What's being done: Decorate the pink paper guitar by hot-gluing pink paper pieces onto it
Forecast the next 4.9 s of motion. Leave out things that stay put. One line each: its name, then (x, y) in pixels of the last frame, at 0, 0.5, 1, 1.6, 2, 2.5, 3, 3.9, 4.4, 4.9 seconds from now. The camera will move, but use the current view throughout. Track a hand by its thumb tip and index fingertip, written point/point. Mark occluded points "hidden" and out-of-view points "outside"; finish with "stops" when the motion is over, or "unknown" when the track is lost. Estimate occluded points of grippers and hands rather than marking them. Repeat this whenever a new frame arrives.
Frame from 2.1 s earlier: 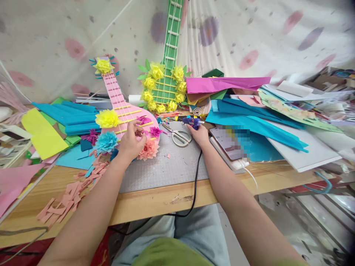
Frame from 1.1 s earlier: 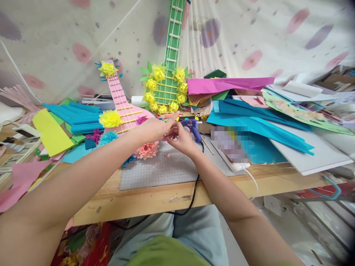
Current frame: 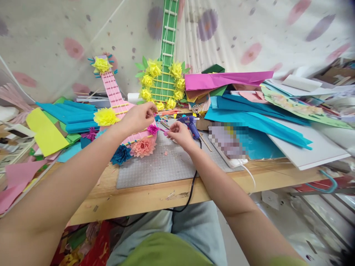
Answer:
left hand: (151, 119)/(157, 114) (157, 122)/(157, 127) (156, 123)/(158, 125) (159, 136)/(163, 129) (154, 129)/(156, 131) (153, 129)/(155, 130) (153, 129)/(154, 130) (151, 129)/(154, 131) (148, 122)/(153, 119) (116, 111)/(117, 106)
right hand: (165, 133)/(171, 130) (165, 133)/(169, 131) (167, 134)/(167, 131) (166, 136)/(163, 131) (162, 134)/(160, 132) (159, 134)/(156, 132) (158, 134)/(154, 131) (158, 133)/(159, 126) (156, 132)/(160, 125) (174, 125)/(175, 123)

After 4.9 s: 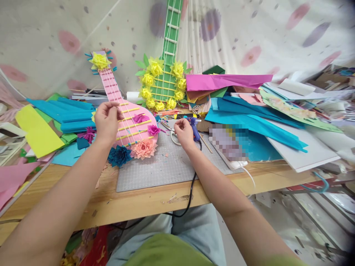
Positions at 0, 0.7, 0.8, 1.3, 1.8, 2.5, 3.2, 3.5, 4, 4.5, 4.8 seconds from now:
left hand: (116, 110)/(118, 105) (122, 126)/(124, 124) (124, 124)/(125, 122) (130, 111)/(131, 114) (145, 121)/(139, 116) (136, 124)/(136, 123) (130, 127)/(130, 127) (142, 125)/(140, 121) (143, 127)/(139, 127) (142, 125)/(139, 126) (139, 124)/(138, 125)
right hand: (175, 125)/(176, 124) (175, 136)/(174, 135) (177, 136)/(176, 137) (180, 138)/(184, 139) (186, 127)/(196, 129) (188, 126)/(194, 126) (185, 128)/(190, 128) stops

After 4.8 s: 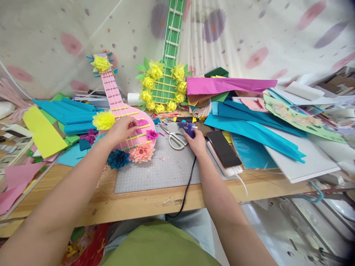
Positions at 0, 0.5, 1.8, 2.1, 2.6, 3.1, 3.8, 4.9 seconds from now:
left hand: (138, 128)/(137, 128) (141, 132)/(138, 131) (136, 128)/(137, 129) (134, 126)/(139, 125) (132, 123)/(132, 121) (130, 123)/(131, 119) (132, 122)/(132, 122) (100, 119)/(101, 118)
right hand: (183, 133)/(188, 133) (183, 132)/(188, 133) (183, 132)/(188, 133) (183, 132)/(188, 134) (183, 132)/(188, 133) (183, 132)/(188, 134) (184, 131)/(192, 128) (145, 124)/(141, 121)

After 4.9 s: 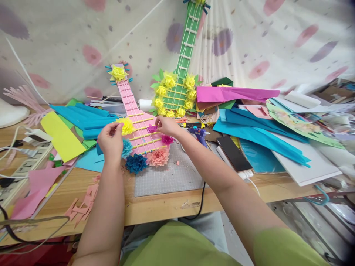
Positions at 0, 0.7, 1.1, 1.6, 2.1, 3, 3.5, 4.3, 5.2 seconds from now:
blue hot glue gun: (199, 134) (199, 134) (199, 134) (199, 134) (199, 134) (183, 138) (182, 138) (182, 137) (198, 133)
left hand: (121, 124)/(121, 123) (137, 132)/(134, 129) (145, 134)/(143, 133) (148, 135)/(146, 135) (151, 136)/(149, 136) (155, 140)/(155, 140) (156, 140)/(156, 140) (156, 140)/(156, 140) (153, 138)/(153, 138)
right hand: (159, 129)/(156, 126) (162, 128)/(156, 125) (163, 128)/(159, 124) (171, 121)/(167, 121) (209, 124)/(213, 124) (178, 144)/(181, 147) (177, 144)/(179, 145) (177, 144)/(177, 144) (193, 137)/(198, 136)

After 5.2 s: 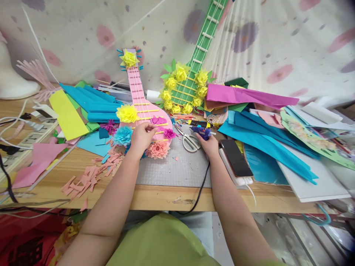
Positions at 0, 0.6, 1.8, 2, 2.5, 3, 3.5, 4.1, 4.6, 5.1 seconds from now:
small magenta paper piece: (150, 129) (150, 132) (163, 136) (164, 135) (164, 134) (164, 134) hidden hidden hidden hidden
left hand: (156, 130)/(155, 130) (155, 131)/(156, 131) (163, 138)/(167, 138) (164, 138)/(167, 137) (164, 137)/(167, 137) (165, 138)/(168, 133) (162, 138)/(164, 129) (165, 138)/(164, 130) (149, 128)/(147, 122) (155, 126)/(154, 125)
right hand: (196, 135)/(202, 135) (164, 137)/(165, 122) (169, 132)/(172, 124) (168, 132)/(172, 124) (169, 132)/(172, 124) (169, 132)/(172, 124) (169, 133)/(172, 124) (169, 132)/(172, 124) (175, 128)/(178, 122) (218, 126)/(214, 125)

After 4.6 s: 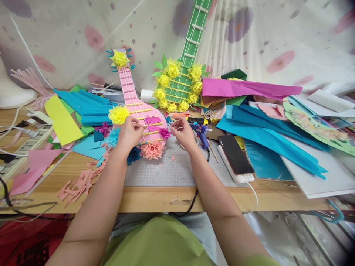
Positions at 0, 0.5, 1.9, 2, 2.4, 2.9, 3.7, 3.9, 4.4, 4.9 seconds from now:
blue hot glue gun: (201, 131) (201, 131) (180, 133) (177, 133) (174, 132) (173, 130) (200, 124) (197, 126) (200, 129) (200, 129)
small magenta paper piece: hidden (148, 121) (144, 130) (144, 130) (144, 130) (144, 129) (146, 127) (148, 125) (149, 124) (149, 121)
left hand: (142, 129)/(140, 122) (148, 126)/(148, 125) (149, 132)/(145, 126) (149, 132)/(143, 127) (148, 132)/(141, 127) (149, 132)/(141, 128) (149, 129)/(148, 129) (149, 130)/(149, 130) (150, 127)/(148, 125) (151, 123)/(148, 120)
right hand: (169, 127)/(172, 120) (214, 122)/(211, 121) (174, 138)/(176, 137) (171, 138)/(172, 136) (167, 138)/(167, 135) (166, 136)/(167, 133) (193, 127)/(198, 129) (191, 129)/(198, 130) (177, 118)/(178, 116) (166, 116)/(163, 119)

